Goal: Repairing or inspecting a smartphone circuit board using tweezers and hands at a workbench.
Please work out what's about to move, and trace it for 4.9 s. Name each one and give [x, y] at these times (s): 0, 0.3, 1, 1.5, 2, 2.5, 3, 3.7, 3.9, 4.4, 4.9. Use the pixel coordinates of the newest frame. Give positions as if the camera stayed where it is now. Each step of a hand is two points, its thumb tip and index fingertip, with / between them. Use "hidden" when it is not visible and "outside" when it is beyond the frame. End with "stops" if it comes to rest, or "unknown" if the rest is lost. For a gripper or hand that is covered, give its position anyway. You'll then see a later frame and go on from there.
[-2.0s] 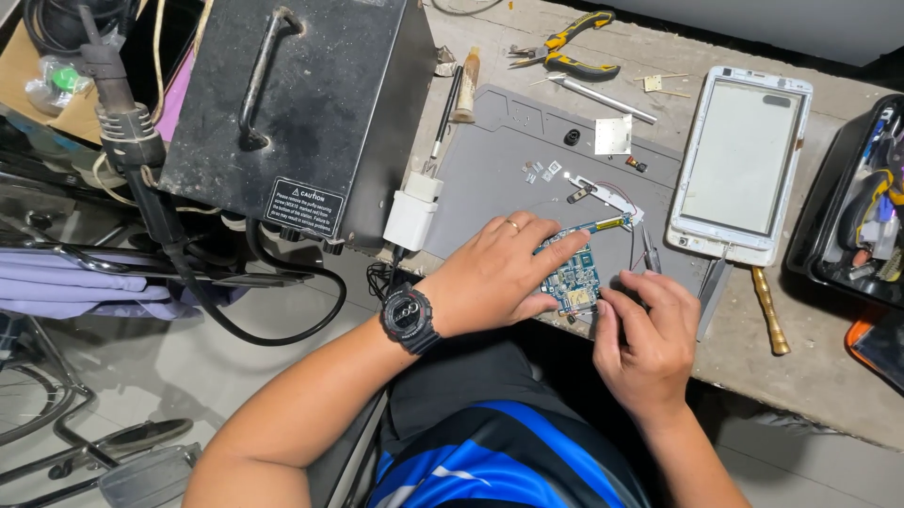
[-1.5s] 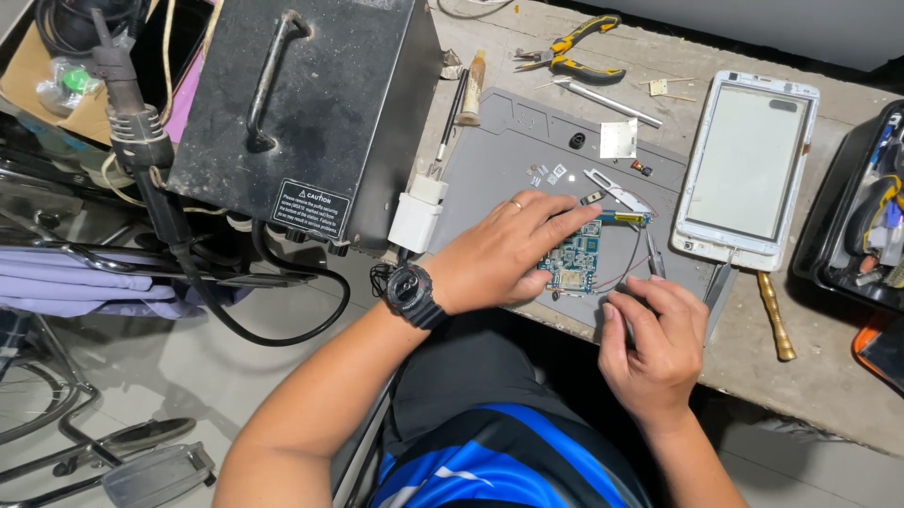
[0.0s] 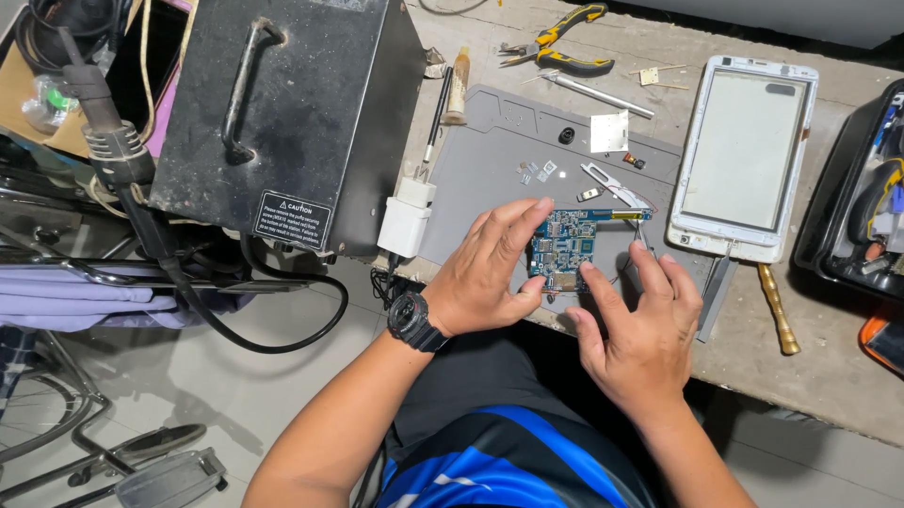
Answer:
blue circuit board: [564, 247] [564, 248] [564, 247] [562, 247] [564, 247] [566, 249] [561, 248] [565, 249] [566, 251] [564, 253] [569, 266]
left hand: [538, 273]/[542, 208] [540, 274]/[543, 208] [532, 272]/[550, 200] [533, 272]/[551, 203] [534, 271]/[554, 202] [538, 274]/[556, 196] [532, 272]/[555, 189] [536, 271]/[556, 190] [534, 275]/[555, 195] [531, 276]/[554, 195] [585, 214]/[595, 206]
right hand: [573, 304]/[588, 267] [576, 305]/[592, 270] [580, 303]/[596, 277] [578, 302]/[596, 278] [578, 302]/[596, 278] [579, 300]/[597, 278] [584, 301]/[598, 282] [642, 192]/[640, 184] [616, 179]/[621, 179] [627, 169]/[637, 179] [679, 207]/[681, 215]

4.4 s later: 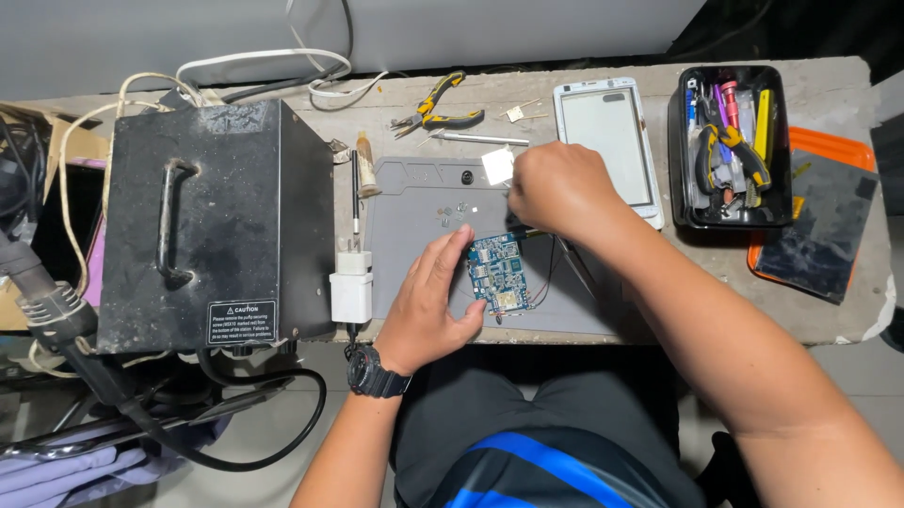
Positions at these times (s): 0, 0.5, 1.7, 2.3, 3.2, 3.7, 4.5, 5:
left hand: [476, 301]/[467, 227] [502, 234]/[508, 225] [509, 212]/[508, 214] [519, 205]/[507, 215] [446, 204]/[447, 213] [431, 228]/[435, 219] [429, 243]/[427, 237] [426, 242]/[426, 237]
right hand: [524, 188]/[535, 194] [570, 206]/[575, 211] [548, 204]/[555, 207] [550, 203]/[553, 208] [503, 205]/[501, 202] [483, 207]/[477, 202] [418, 170]/[431, 166] [423, 162]/[426, 158]

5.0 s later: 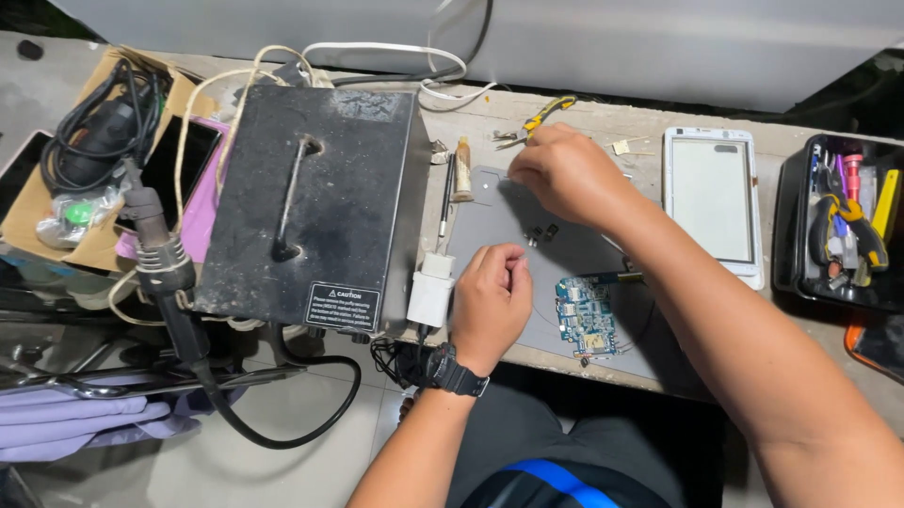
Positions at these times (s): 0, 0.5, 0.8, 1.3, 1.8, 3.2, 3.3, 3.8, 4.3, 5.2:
small square metal shield: [549, 231] [549, 231] [546, 231] hidden hidden hidden hidden hidden hidden [490, 188]
right hand: [521, 180]/[525, 177] [577, 224]/[576, 226] [563, 227]/[564, 225] [537, 192]/[544, 188] [533, 197]/[539, 195] [511, 181]/[515, 177] [529, 191]/[534, 190] [541, 241]/[543, 238] [500, 184]/[504, 182] [690, 336]/[697, 328]

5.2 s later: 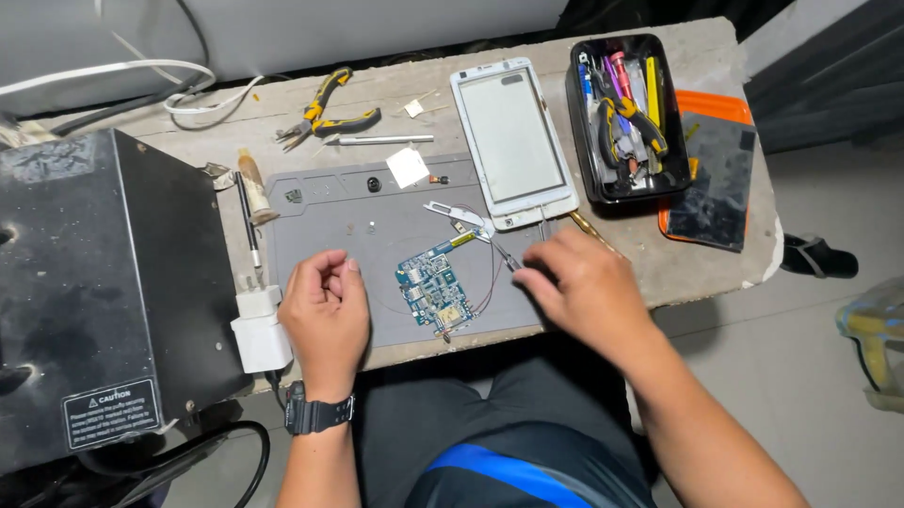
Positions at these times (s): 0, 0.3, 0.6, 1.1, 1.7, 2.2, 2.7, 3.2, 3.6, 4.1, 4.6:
metal tweezers: [508, 260] [506, 259] [566, 216] [567, 205] [586, 206] [443, 236] [385, 216] [365, 201] [364, 198] [368, 199] [367, 208]
right hand: [524, 273]/[528, 263] [511, 273]/[525, 270] [558, 229]/[570, 210] [562, 210]/[563, 193] [565, 215]/[584, 195] [420, 246]/[434, 229] [367, 226]/[368, 210] [359, 214]/[354, 195] [358, 213]/[353, 195] [364, 213]/[358, 196] [357, 223]/[352, 206]

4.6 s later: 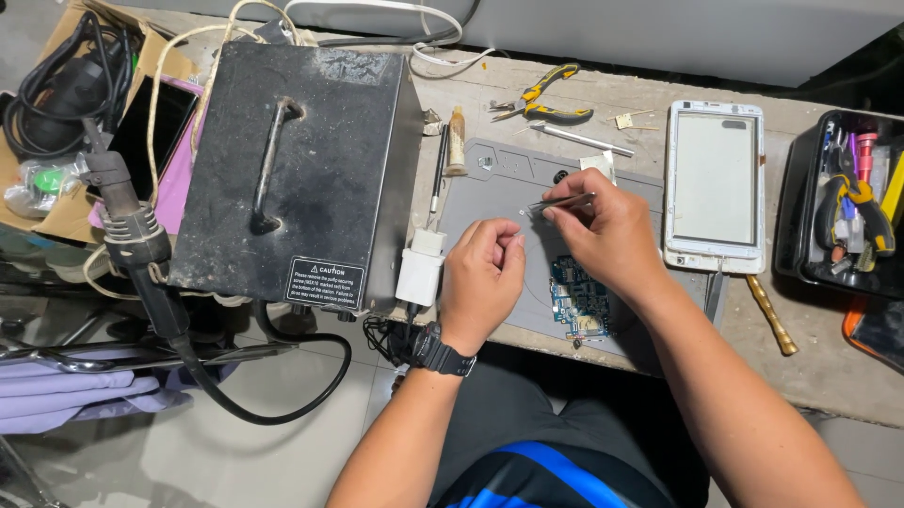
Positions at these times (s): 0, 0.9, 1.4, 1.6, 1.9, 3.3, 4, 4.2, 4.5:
metal tweezers: [565, 202] [521, 147] [570, 214] [559, 214] [555, 204] [592, 208] [527, 153] [557, 163] [595, 219]
right hand: [549, 211]/[553, 196] [512, 160]/[513, 143] [552, 220]/[560, 207] [545, 219]/[551, 207] [542, 210]/[549, 199] [575, 214]/[586, 202] [515, 163]/[523, 147] [540, 173]/[549, 159] [575, 223]/[586, 209]

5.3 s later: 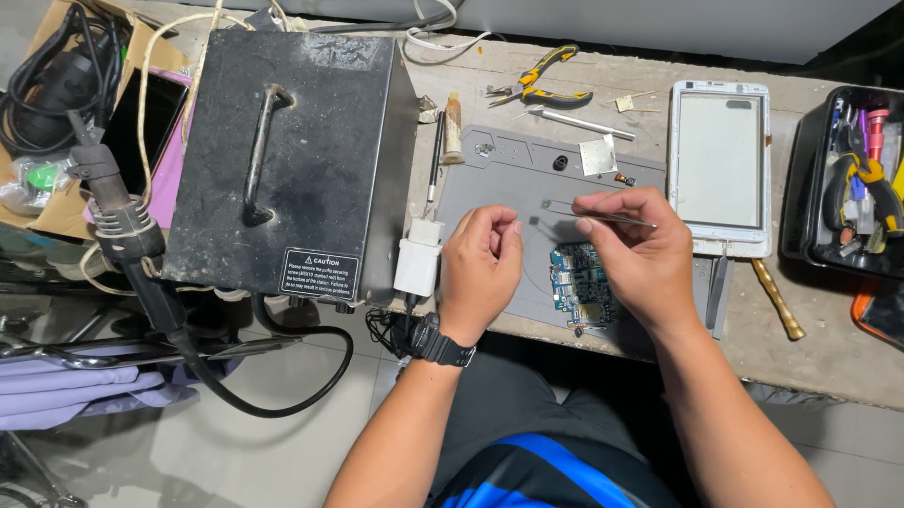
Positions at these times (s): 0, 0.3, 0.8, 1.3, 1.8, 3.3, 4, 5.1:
metal tweezers: [600, 216] [624, 206] [621, 209] [612, 205] [612, 206] [597, 203] [587, 203] [588, 203]
small dark square chip: [545, 203] [583, 206] [602, 176] [593, 179] [591, 180] [574, 194] [563, 195] [567, 191]
left hand: [511, 224]/[510, 221] [514, 224]/[513, 221] [520, 226]/[517, 224] [523, 227]/[521, 223] [523, 227]/[521, 223] [526, 226]/[524, 225] [526, 231]/[522, 228] [522, 223]/[518, 203]
right hand: [580, 219]/[598, 210] [627, 210]/[623, 208] [618, 197]/[604, 196] [612, 194]/[593, 196] [611, 196]/[593, 197] [602, 201]/[598, 205] [597, 202]/[590, 204] [592, 199]/[578, 203]

